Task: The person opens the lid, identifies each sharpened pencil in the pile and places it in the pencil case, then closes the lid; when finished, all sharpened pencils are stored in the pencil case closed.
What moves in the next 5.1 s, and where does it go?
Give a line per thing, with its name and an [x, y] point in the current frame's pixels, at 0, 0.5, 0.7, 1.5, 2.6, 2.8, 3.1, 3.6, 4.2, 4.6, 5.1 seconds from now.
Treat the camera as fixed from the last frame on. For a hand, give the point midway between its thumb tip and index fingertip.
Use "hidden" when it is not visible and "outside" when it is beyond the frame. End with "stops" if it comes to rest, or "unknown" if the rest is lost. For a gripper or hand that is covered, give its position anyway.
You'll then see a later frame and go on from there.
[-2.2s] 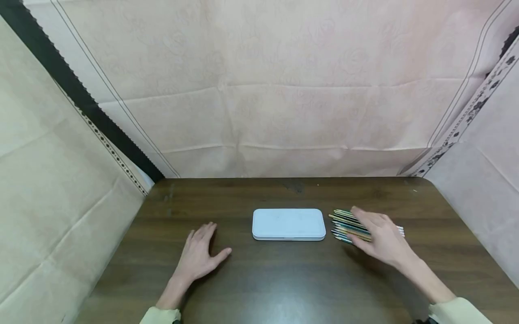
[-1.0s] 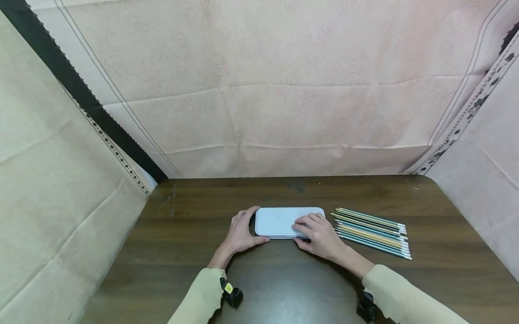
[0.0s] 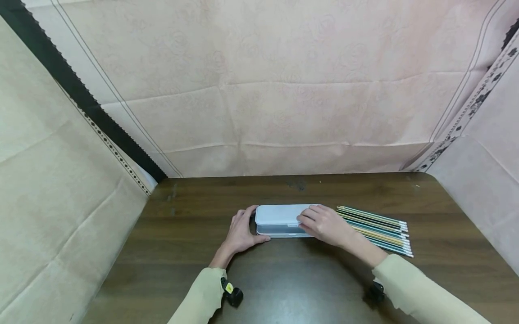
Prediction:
light blue pencil case: [291, 221] [291, 218] [291, 214] [291, 210] stops
right hand: [295, 224] [313, 201] [317, 193] [319, 185] [343, 206] [368, 228] [387, 247] [397, 254] [394, 255] [395, 256] [384, 247]

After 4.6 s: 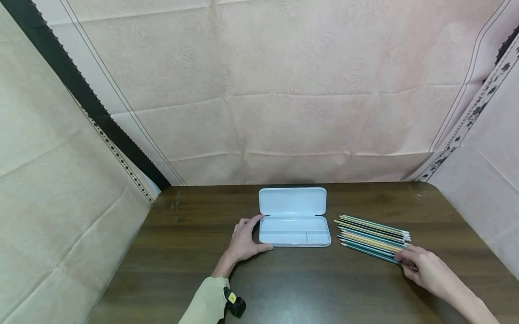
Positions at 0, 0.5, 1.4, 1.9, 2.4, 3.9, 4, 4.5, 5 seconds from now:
teal pencil: [377, 253] [369, 247] [336, 231] [317, 227] [303, 226] [293, 225] stops
right hand: [398, 264] [387, 255] [349, 236] [335, 233] [319, 229] [324, 224] [334, 225] [380, 250] [396, 261]

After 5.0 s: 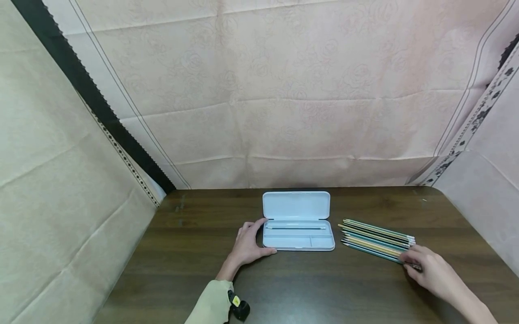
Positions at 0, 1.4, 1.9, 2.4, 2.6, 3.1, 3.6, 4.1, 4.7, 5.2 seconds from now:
teal pencil: [379, 253] [380, 254] [373, 247] [352, 238] [342, 234] [320, 229] [305, 229] [298, 231] stops
right hand: [401, 265] [403, 266] [393, 258] [371, 248] [361, 243] [339, 235] [325, 233] [317, 232] [315, 233] [347, 232]

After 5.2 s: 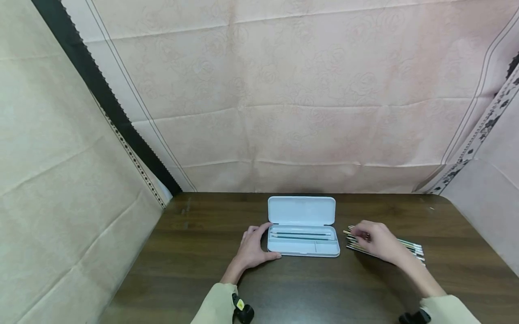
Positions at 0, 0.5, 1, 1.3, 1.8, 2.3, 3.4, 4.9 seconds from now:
yellow pencil: hidden [386, 256] [386, 256] [385, 256] [386, 257] [386, 258] [360, 243] [308, 236]
right hand: [352, 238] [399, 258] [409, 267] [409, 267] [408, 269] [408, 268] [378, 250] [328, 239]

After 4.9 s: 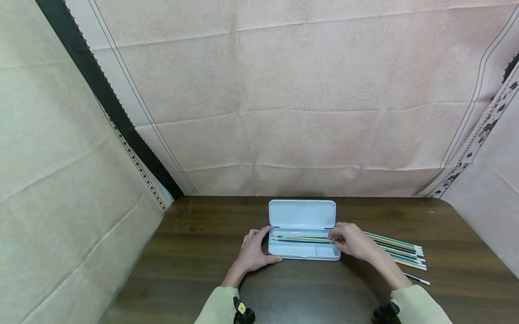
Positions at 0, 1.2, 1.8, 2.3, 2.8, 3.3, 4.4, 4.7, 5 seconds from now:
yellow pencil: [385, 256] [385, 256] [385, 256] [385, 256] [385, 256] [387, 258] [385, 256] [383, 254] [373, 249]
right hand: [329, 242] [336, 239] [379, 251] [401, 264] [404, 267] [405, 267] [404, 266] [399, 261] [388, 255]

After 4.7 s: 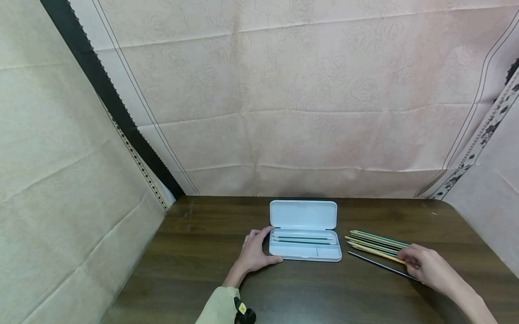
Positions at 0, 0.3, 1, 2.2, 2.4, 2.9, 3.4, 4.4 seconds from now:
yellow pencil: [384, 255] [374, 250] [340, 240] [309, 237] stops
right hand: [400, 263] [389, 256] [355, 245] [324, 241] [322, 241] [320, 240] [358, 239] [403, 265]

